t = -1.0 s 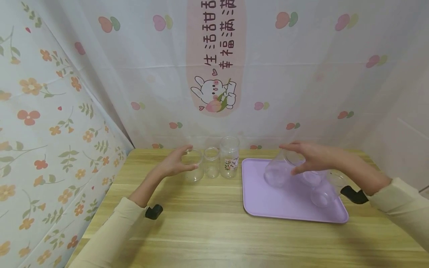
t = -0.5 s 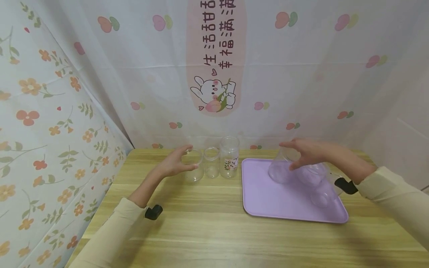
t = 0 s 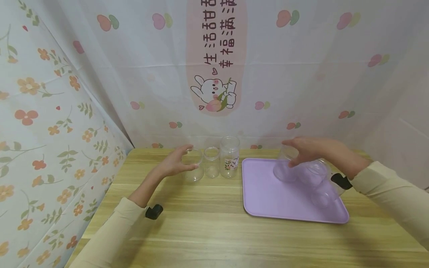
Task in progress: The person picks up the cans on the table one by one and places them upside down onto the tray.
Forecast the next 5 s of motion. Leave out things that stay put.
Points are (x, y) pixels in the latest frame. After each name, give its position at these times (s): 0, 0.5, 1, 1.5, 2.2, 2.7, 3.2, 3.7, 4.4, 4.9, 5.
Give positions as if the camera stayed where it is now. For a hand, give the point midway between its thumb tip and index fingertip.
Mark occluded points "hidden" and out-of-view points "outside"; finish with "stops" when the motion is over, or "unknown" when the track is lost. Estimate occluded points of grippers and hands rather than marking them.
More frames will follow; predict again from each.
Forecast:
wide clear plastic can: (194, 159) (194, 159) (195, 159) (195, 160) (193, 161) (191, 163) (190, 164) (186, 166) (177, 170) (174, 175) (174, 175)
left hand: (197, 156) (198, 157) (199, 159) (198, 159) (196, 160) (193, 160) (190, 162) (186, 163) (174, 169) (168, 172) (167, 172)
right hand: (288, 156) (288, 155) (289, 153) (296, 150) (304, 162) (309, 167) (307, 172) (304, 176) (301, 178) (296, 179) (294, 179)

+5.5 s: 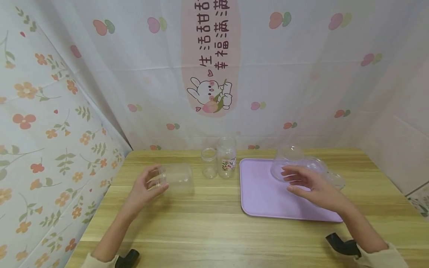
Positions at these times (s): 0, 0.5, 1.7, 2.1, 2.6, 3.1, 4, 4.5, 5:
wide clear plastic can: (174, 180) (179, 181) (191, 182) (196, 182) (200, 182) (202, 181) (208, 181) (211, 182) (214, 183)
left hand: (166, 176) (170, 178) (181, 180) (186, 180) (190, 179) (192, 179) (197, 179) (201, 179) (204, 179)
right hand: (288, 180) (285, 180) (280, 179) (279, 179) (276, 179) (273, 179) (267, 180) (264, 181) (261, 181)

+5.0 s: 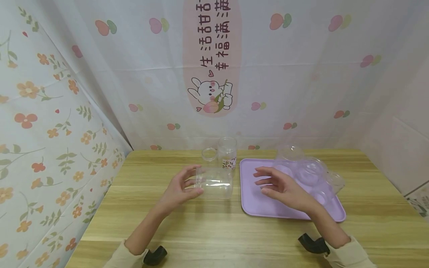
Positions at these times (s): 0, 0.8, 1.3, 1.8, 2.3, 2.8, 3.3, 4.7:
wide clear plastic can: (214, 182) (220, 185) (224, 186) (227, 189) (235, 191) (236, 191) (237, 192) (244, 190)
left hand: (204, 179) (210, 180) (214, 182) (217, 184) (224, 186) (226, 186) (225, 188) (219, 190)
right hand: (262, 181) (259, 181) (257, 183) (253, 185) (247, 189) (246, 191) (246, 192) (256, 190)

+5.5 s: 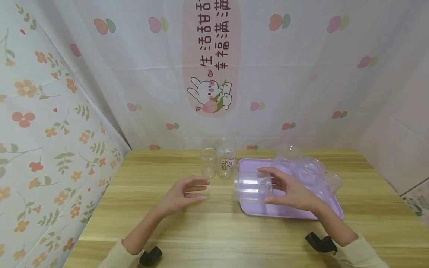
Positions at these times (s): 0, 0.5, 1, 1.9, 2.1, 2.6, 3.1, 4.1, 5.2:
wide clear plastic can: (253, 187) (258, 187) (260, 188) (263, 187) (264, 187) (266, 187) (270, 187) (277, 185) (281, 187)
left hand: (208, 190) (206, 186) (198, 178) (191, 166) (191, 162) (192, 158) (196, 155) (210, 153) (213, 154)
right hand: (264, 186) (269, 185) (272, 186) (276, 184) (277, 185) (278, 185) (279, 184) (282, 182) (284, 183)

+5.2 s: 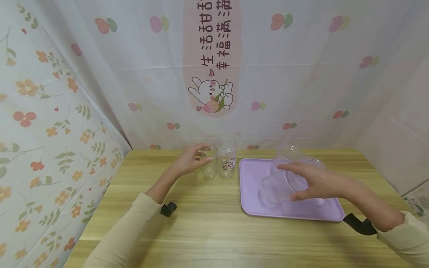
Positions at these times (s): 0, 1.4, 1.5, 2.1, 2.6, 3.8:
wide clear plastic can: (282, 187) (290, 186) (290, 187) (294, 190) stops
right hand: (286, 183) (292, 182) (293, 182) (295, 185) (294, 188) (293, 189)

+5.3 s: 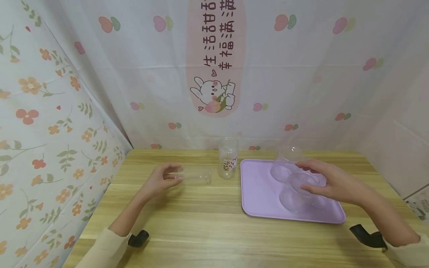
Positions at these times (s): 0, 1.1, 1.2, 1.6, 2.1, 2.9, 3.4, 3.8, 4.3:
slim clear plastic can: (192, 175) (185, 182) (185, 182) (185, 183) (187, 185) (192, 184) (197, 183) (200, 183) (203, 182)
left hand: (183, 174) (173, 180) (173, 180) (173, 181) (175, 183) (179, 182) (184, 182) (187, 181) (190, 180)
right hand: (302, 178) (303, 180) (302, 180) (298, 180) (297, 180) (291, 179) (287, 179) (284, 180) (280, 180)

